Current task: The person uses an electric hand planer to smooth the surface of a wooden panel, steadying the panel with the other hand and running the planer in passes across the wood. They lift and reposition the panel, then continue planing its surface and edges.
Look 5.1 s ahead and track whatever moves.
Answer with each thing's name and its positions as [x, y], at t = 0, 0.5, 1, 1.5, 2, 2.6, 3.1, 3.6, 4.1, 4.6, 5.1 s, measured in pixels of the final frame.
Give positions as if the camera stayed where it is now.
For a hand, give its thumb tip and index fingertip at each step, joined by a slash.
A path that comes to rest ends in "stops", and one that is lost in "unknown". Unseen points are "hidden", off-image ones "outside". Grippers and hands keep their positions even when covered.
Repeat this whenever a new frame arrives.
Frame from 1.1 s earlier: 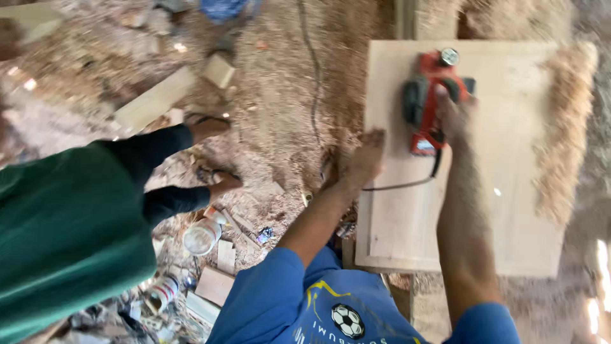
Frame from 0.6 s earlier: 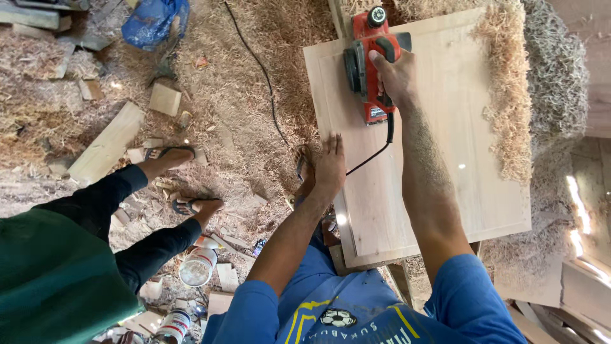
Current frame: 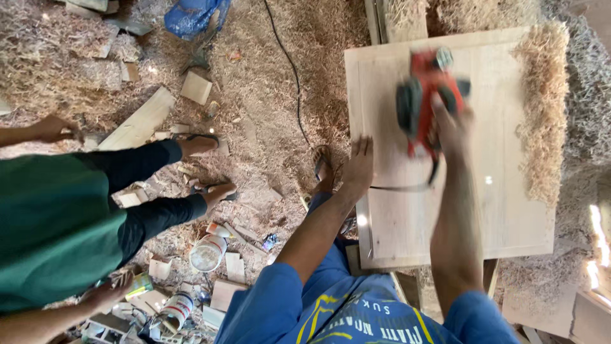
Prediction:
red electric hand planer: [431, 100] [443, 305] [432, 283] [435, 251] [437, 222] [435, 188] [433, 133] [433, 82] [448, 105] [444, 293] [445, 291]
left hand: [372, 162]/[369, 133] [369, 170]/[366, 130] [379, 182]/[366, 128] [383, 184]/[369, 129] [382, 183]/[368, 136] [372, 259]/[373, 247] [368, 193]/[346, 163] [368, 198]/[343, 168] [339, 197]/[336, 183] [372, 239]/[345, 224] [358, 231]/[349, 228]
right hand: [436, 97]/[435, 104] [443, 319]/[442, 322] [429, 300]/[432, 299] [434, 265]/[435, 264] [437, 231]/[437, 229] [434, 186]/[438, 199] [435, 128]/[437, 140] [433, 72]/[437, 86] [457, 107]/[452, 120] [443, 303]/[444, 303] [442, 304]/[442, 302]

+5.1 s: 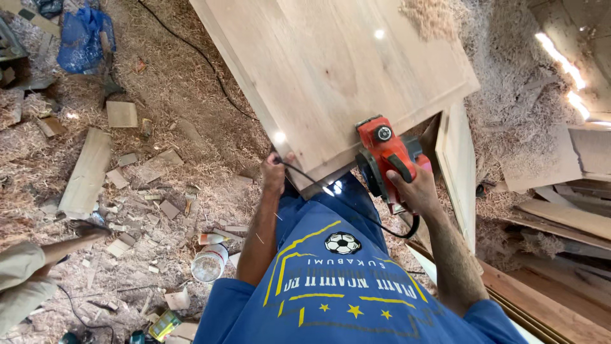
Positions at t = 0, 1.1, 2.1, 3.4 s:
red electric hand planer: [389, 161] [339, 112] [298, 14] outside
left hand: [293, 152]/[286, 155] [258, 116]/[253, 124] [238, 50]/[212, 31] [243, 21]/[213, 12]
right hand: [388, 173]/[393, 174] [336, 127]/[342, 127] [289, 12]/[301, 20] outside

